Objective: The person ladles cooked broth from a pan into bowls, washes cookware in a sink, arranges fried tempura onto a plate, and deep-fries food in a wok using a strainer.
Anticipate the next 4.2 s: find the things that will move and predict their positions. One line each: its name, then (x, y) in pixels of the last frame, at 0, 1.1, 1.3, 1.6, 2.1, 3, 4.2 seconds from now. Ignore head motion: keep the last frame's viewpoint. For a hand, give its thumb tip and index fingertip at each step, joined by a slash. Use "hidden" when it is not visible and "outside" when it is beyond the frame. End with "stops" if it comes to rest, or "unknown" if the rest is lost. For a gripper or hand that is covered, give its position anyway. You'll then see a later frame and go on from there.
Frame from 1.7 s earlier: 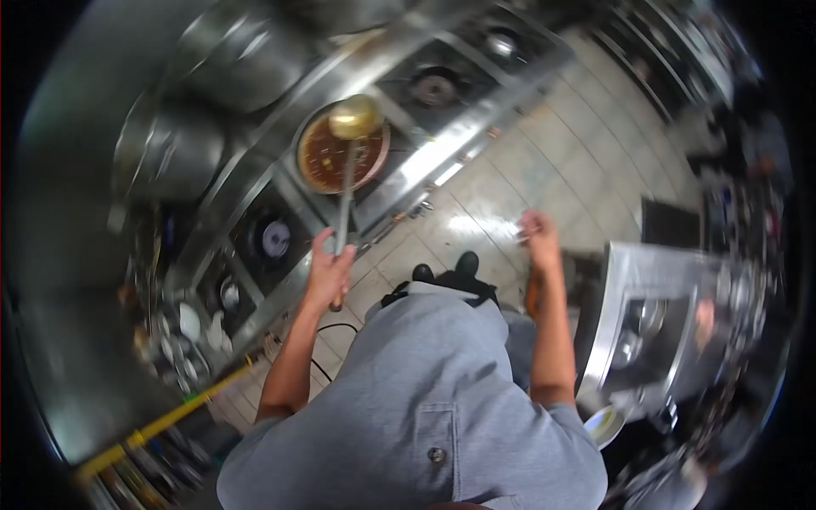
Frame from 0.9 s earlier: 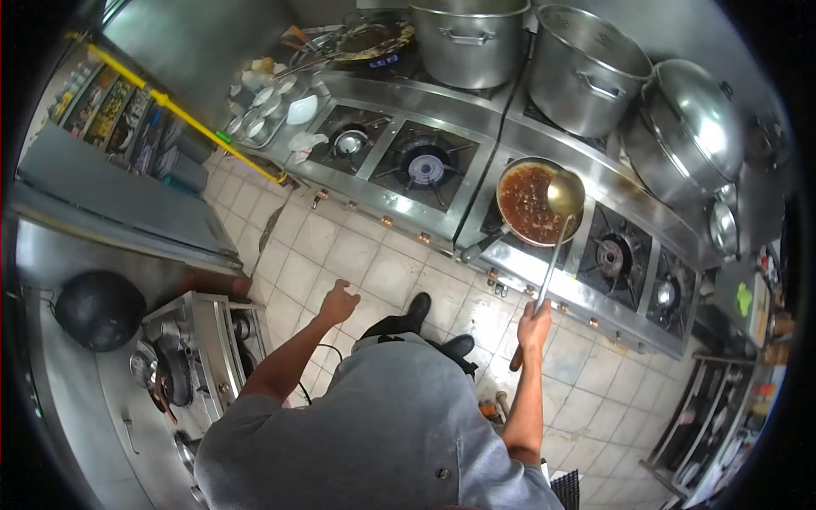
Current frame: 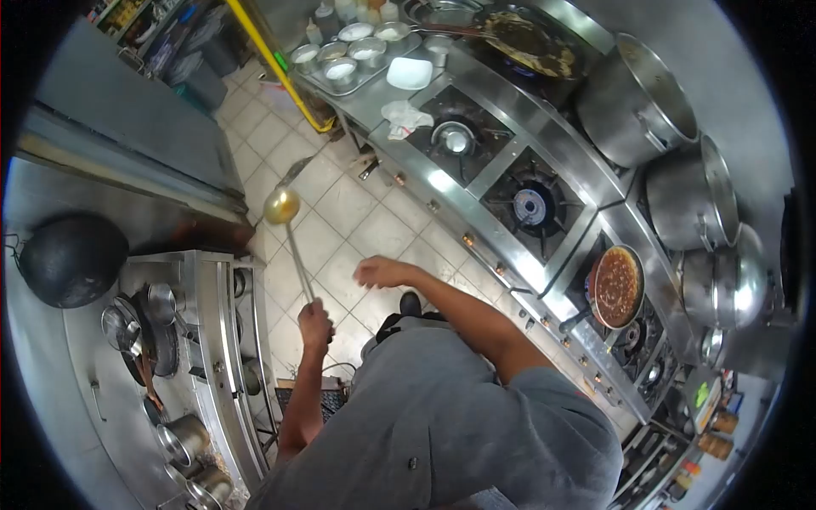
long-handled metal ladle: (297, 255) (253, 224) (253, 202) (249, 193) (253, 197) (235, 206) (234, 181)
wire strainer with wooden handle: (491, 32) (551, 22) (581, 30) (543, 44) (509, 29) (439, 7) (445, 19)
fried tempura pieces: (525, 43) (525, 43) (525, 43) (525, 43) (508, 31) (444, 7) (453, 16)
left hand: (318, 300)/(324, 312) (252, 237)/(253, 240) (250, 219)/(250, 221) (247, 214)/(245, 216) (254, 206)/(254, 211) (232, 223)/(230, 229) (210, 193)/(206, 196)
right hand: (357, 275)/(359, 278) (490, 34)/(490, 41) (544, 57)/(548, 67) (539, 55)/(540, 66) (491, 42)/(487, 49) (408, 17)/(401, 25) (440, 212)/(433, 208)

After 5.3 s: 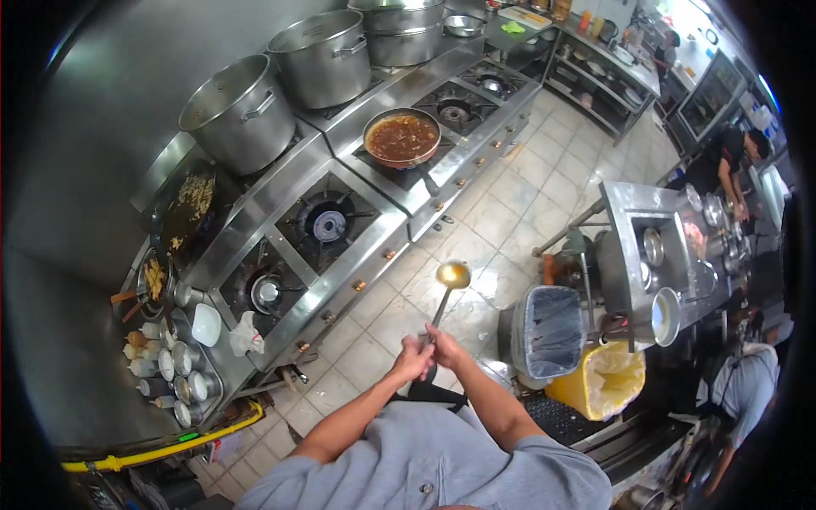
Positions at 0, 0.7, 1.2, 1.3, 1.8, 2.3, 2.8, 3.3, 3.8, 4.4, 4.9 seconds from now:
long-handled metal ladle: (442, 306) (569, 195) (629, 181) (640, 190) (667, 216) (671, 219) (654, 221) (641, 228) (638, 228) (636, 232) (637, 220)
left hand: (427, 349)/(407, 339) (478, 229)/(479, 233) (610, 190)/(602, 190) (620, 189)/(611, 190) (652, 203)/(645, 206) (663, 210)/(657, 215) (634, 193)/(639, 198) (616, 198)/(621, 198) (613, 201)/(618, 203) (607, 197)/(614, 200) (614, 195)/(615, 199)
right hand: (430, 325)/(421, 340) (559, 204)/(553, 211) (663, 245)/(658, 247) (679, 266)/(674, 274) (691, 275)/(689, 290) (681, 265)/(678, 270) (674, 259)/(671, 267) (666, 254)/(664, 264) (657, 247)/(656, 258) (658, 251)/(657, 260) (650, 274)/(645, 278)

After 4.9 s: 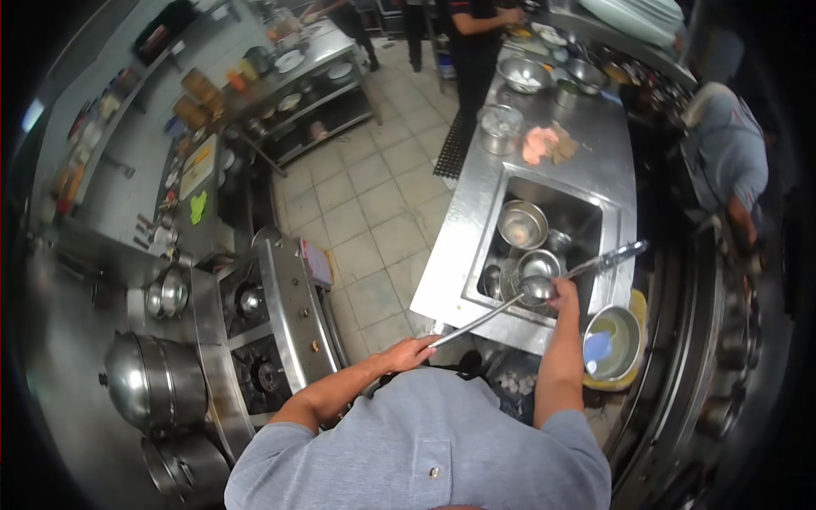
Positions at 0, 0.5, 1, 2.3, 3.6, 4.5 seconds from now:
long-handled metal ladle: (485, 316) (513, 310) (517, 317) (487, 291) (396, 282) (390, 365)
left hand: (434, 346)/(440, 334) (475, 332)/(480, 340) (478, 344)/(489, 344) (451, 345)/(450, 320) (371, 366)/(346, 352) (324, 495)/(311, 506)
right hand: (552, 275)/(551, 276) (537, 268)/(542, 264) (536, 281)/(537, 278) (578, 258)/(596, 263) (389, 288)/(386, 293) (389, 364)/(389, 367)

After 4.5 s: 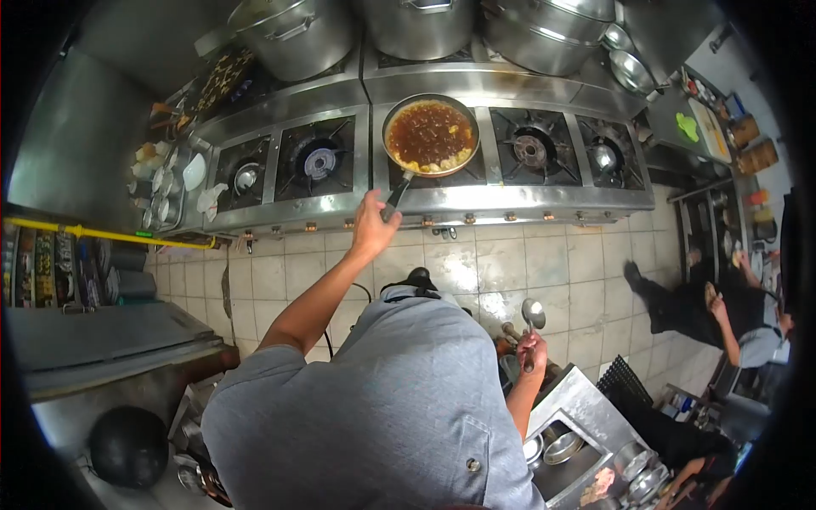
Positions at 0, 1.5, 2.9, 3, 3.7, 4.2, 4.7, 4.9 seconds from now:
long-handled metal ladle: (532, 331) (480, 327) (480, 342) (480, 342) (476, 342) (479, 343) (476, 347) (471, 350)
left hand: (401, 217)/(381, 190) (420, 220)/(434, 229) (431, 224)/(435, 224) stops
right hand: (532, 329)/(530, 331) (466, 343)/(467, 346) (469, 350)/(469, 354) (469, 350)/(469, 354) (466, 349)/(466, 354) (469, 350)/(468, 358) (467, 352)/(467, 359) (461, 355)/(463, 363)

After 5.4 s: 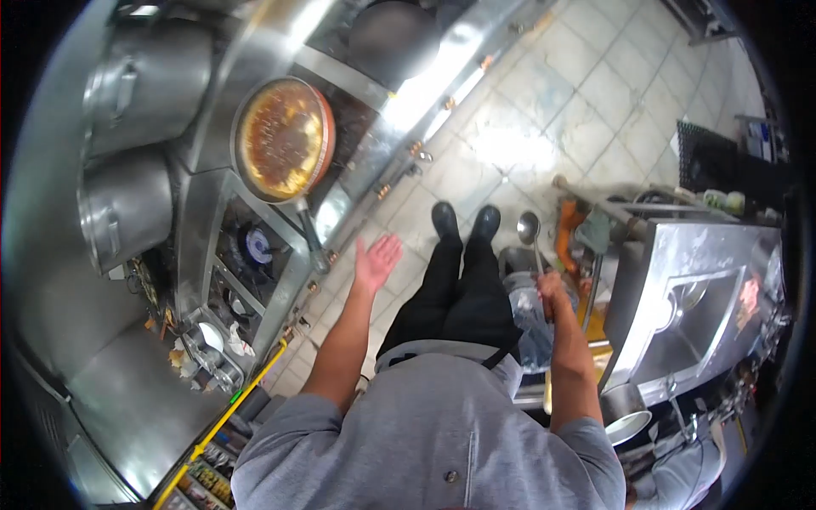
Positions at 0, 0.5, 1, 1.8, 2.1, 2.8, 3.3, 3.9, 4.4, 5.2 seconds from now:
long-handled metal ladle: (538, 259) (539, 248) (457, 248) (580, 161) (701, 163) (756, 129) hidden hidden hidden hidden
orange frying pan with black handle: (283, 140) (280, 142) (291, 148) (486, 64) (615, 55) (720, 62) hidden hidden hidden hidden
left hand: (357, 233)/(385, 233) (320, 233)/(319, 240) (322, 261)/(319, 260) (430, 230)/(424, 223) (548, 176)/(541, 168) (688, 66)/(680, 61) (711, 32)/(704, 28) unknown
right hand: (533, 280)/(530, 281) (531, 267)/(527, 276) (469, 318)/(474, 318) (613, 280)/(626, 242) (737, 260)/(739, 221) (769, 181)/(761, 169) unknown

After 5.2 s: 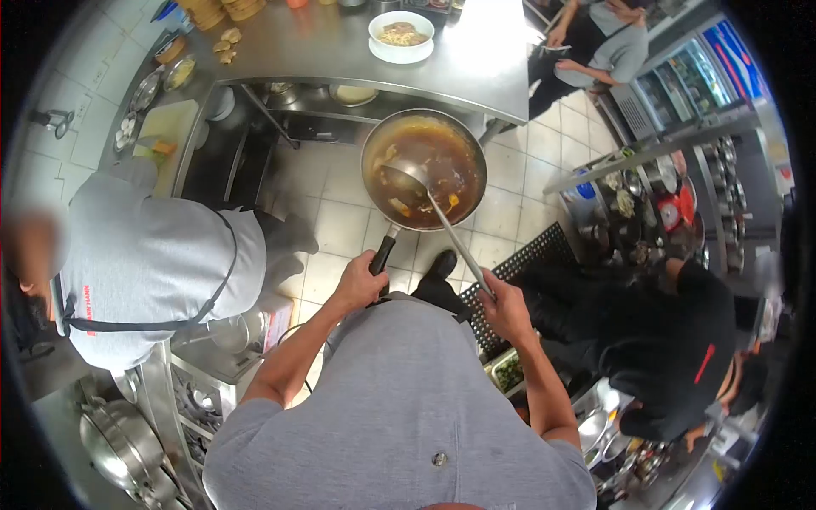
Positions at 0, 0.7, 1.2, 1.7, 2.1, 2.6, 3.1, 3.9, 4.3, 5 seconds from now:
long-handled metal ladle: (453, 235) (477, 109) (446, 118) (460, 29) (476, 9) (470, 26) (457, 89) (491, 39) (469, 27) (474, 72)
orange frying pan with black handle: (423, 170) (410, 117) (385, 107) (382, 68) (394, 74) (408, 81) (409, 90) (397, 72) (394, 77) (395, 104)
left hand: (385, 275)/(381, 273) (448, 220)/(442, 223) (445, 195)/(437, 201) (458, 137)/(450, 142) (484, 127)/(481, 132) (499, 141)/(495, 147) (494, 155)/(490, 163) (483, 138)/(475, 142) (480, 143)/(472, 147) (481, 169)/(476, 176)
right hand: (484, 292)/(485, 267) (523, 147)/(513, 132) (496, 118)/(485, 131) (510, 30)/(495, 42) (508, 17)/(496, 23) (501, 49)/(492, 38) (504, 92)/(489, 87) (532, 45)/(516, 55) (496, 49)/(484, 39) (519, 80)/(505, 73)

